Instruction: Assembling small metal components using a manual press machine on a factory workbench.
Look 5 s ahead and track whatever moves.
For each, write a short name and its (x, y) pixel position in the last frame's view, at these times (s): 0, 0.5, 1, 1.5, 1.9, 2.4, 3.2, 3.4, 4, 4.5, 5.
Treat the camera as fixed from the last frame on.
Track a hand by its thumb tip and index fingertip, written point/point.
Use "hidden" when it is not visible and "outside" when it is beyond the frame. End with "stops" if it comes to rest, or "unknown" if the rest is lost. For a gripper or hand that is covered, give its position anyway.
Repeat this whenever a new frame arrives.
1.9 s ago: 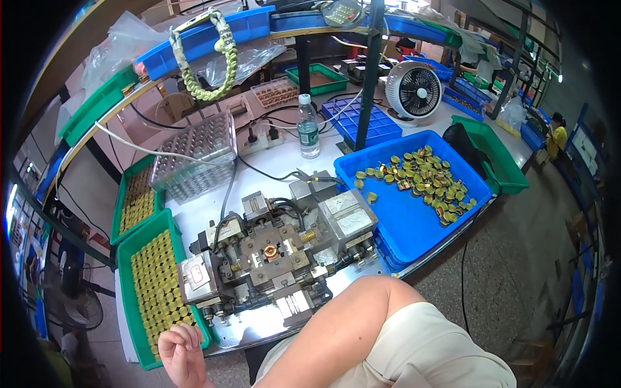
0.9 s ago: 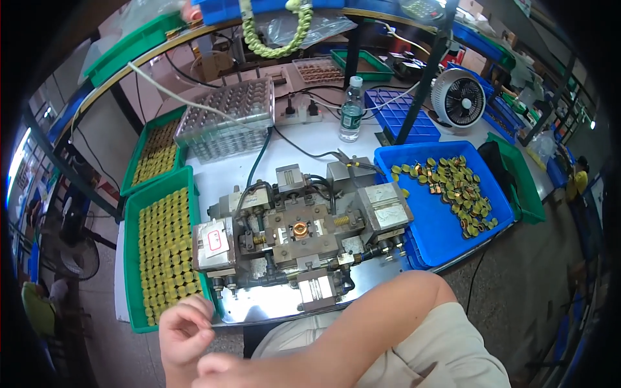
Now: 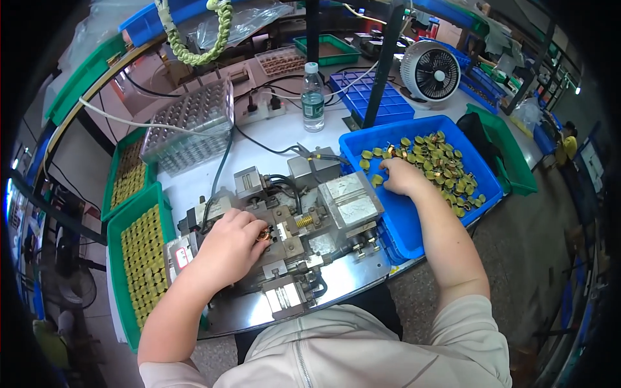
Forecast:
gold watch case with yellow-green film: (263, 234) (148, 253) (153, 321) (160, 322) (160, 322) (159, 320) hidden hidden hidden hidden hidden
gold watch case with yellow-green film: (377, 180) (387, 159) (384, 162) (393, 159) (387, 162) (379, 138) (221, 247) (209, 255) (216, 252) (235, 244) (256, 235)
left hand: (264, 241)/(264, 226) (149, 268)/(148, 253) (156, 330)/(154, 319) (159, 331)/(160, 318) (157, 328)/(161, 320) (148, 318)/(152, 313) (138, 236)/(133, 226) (140, 236)/(135, 225) (137, 235)/(132, 222) (265, 240)/(264, 229) (262, 240)/(261, 228)
right hand: (389, 185)/(386, 172) (396, 171)/(396, 163) (396, 164)/(399, 157) (402, 162)/(405, 156) (400, 162)/(400, 154) (402, 136)/(400, 127) (284, 231)/(272, 218) (277, 234)/(261, 222) (291, 240)/(267, 232) (358, 157)/(335, 139) (392, 159)/(398, 158)

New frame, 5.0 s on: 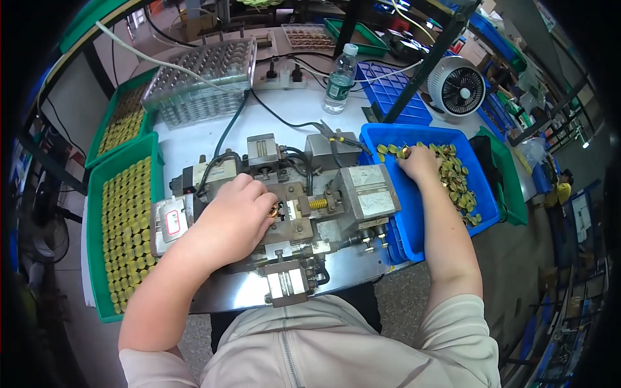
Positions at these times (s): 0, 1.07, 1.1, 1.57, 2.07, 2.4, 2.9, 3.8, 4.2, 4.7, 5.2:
gold watch case with yellow-green film: (275, 210) (130, 201) (119, 213) (121, 277) (130, 278) (130, 280) hidden hidden hidden hidden hidden
gold watch case with yellow-green film: (405, 152) (428, 141) (428, 139) (438, 140) (438, 141) (435, 141) (371, 143) (281, 203) (275, 210) stops
left hand: (269, 216)/(269, 202) (128, 214)/(134, 193) (114, 222)/(119, 201) (121, 286)/(121, 275) (131, 288)/(133, 274) (129, 288)/(132, 276) (114, 270)/(114, 259) (124, 191)/(122, 178) (126, 191)/(126, 179) (182, 190)/(187, 175) (271, 219)/(275, 203)
right hand: (403, 159)/(408, 159) (416, 140)/(423, 137) (418, 139)/(423, 136) (421, 138)/(427, 136) (429, 141)/(435, 139) (427, 139)/(432, 137) (371, 155)/(368, 131) (289, 211)/(279, 196) (299, 219)/(278, 208) (305, 221)/(275, 207) (419, 137)/(416, 132)

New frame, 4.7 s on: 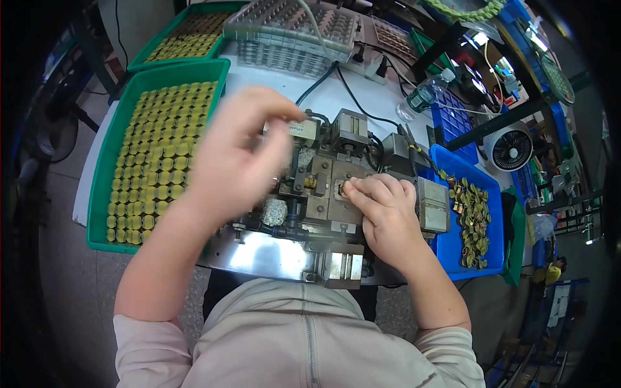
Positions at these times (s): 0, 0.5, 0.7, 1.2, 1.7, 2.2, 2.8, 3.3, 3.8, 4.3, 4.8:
gold watch case with yellow-green film: (344, 188) (349, 193) (358, 180) (128, 144) (132, 185) (140, 192) hidden hidden hidden hidden hidden
gold watch case with yellow-green film: hidden hidden hidden (442, 176) (471, 171) (472, 171) (463, 157) (363, 184) (349, 187) (351, 192) (342, 190)
left hand: (279, 131)/(296, 117) (341, 197)/(353, 184) (354, 185)/(366, 171) (125, 153)/(132, 137) (129, 201)/(134, 186) (134, 202)/(144, 190) (129, 183)/(131, 171) (196, 107)/(197, 92) (196, 115)/(198, 102) (201, 118)/(204, 104) (204, 107)/(208, 89)
right hand: (369, 211)/(349, 187) (471, 175)/(469, 169) (447, 181)/(446, 178) (442, 180)/(449, 179) (465, 174)/(469, 172) (466, 174)/(471, 171) (458, 168)/(463, 149) (370, 193)/(363, 174) (361, 195)/(352, 178) (363, 201)/(354, 185) (363, 208)/(346, 188)

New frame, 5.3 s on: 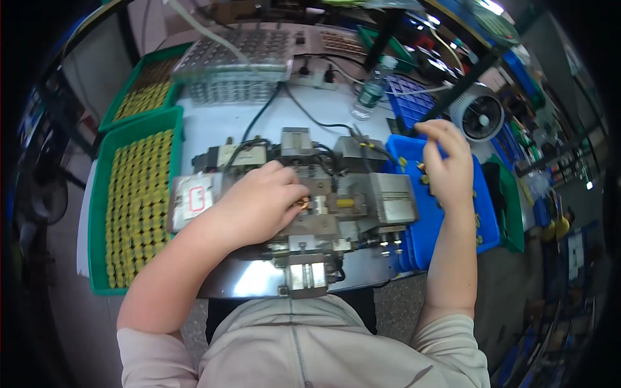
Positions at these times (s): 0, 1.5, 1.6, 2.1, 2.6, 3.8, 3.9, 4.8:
gold watch case with yellow-green film: (304, 203) (128, 224) (129, 226) (132, 227) hidden hidden hidden hidden
gold watch case with yellow-green film: hidden (433, 159) (434, 158) (438, 154) (410, 144) (310, 199) (309, 200) (304, 204)
left hand: (296, 211)/(301, 197) (127, 233)/(129, 220) (128, 236)/(131, 221) (128, 237)/(133, 223) (118, 233)/(124, 220) (161, 162)/(158, 147) (160, 162)/(158, 147) (156, 161)/(155, 145)
right hand: (430, 145)/(419, 132) (431, 163)/(435, 160) (432, 162)/(435, 159) (434, 158)/(437, 154) (409, 156)/(408, 134) (319, 205)/(310, 189) (318, 205)/(309, 189) (325, 217)/(305, 201)

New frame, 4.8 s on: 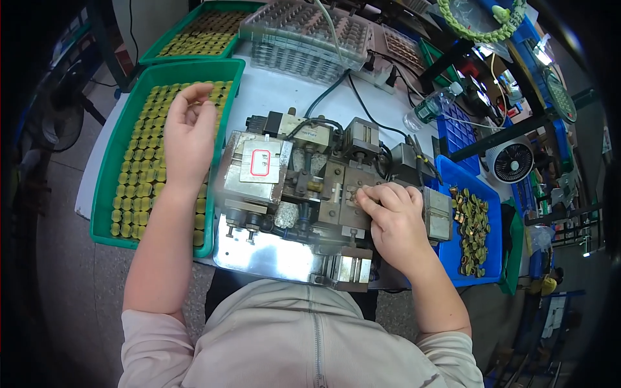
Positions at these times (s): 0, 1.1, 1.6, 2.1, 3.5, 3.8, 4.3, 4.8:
gold watch case with yellow-green film: hidden (429, 187) (437, 185) (446, 181) stops
left hand: (213, 108)/(214, 90) (356, 202)/(364, 189) (356, 202)/(362, 190) (355, 201)/(357, 191) (350, 198)/(353, 191) (350, 200)/(355, 191) (350, 200)/(354, 191) (353, 197)/(359, 190)
right hand: (373, 216)/(361, 195) (438, 198)/(439, 184) (436, 192)/(437, 184) (443, 187)/(446, 180) stops

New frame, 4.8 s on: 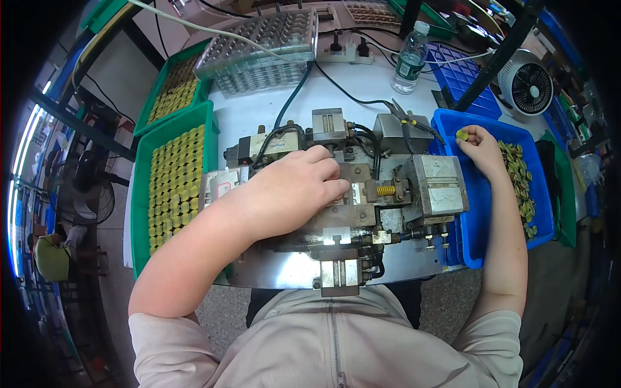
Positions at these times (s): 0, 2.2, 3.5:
left hand: (326, 195)/(334, 185) (328, 197)/(333, 188) (286, 226)/(280, 188)

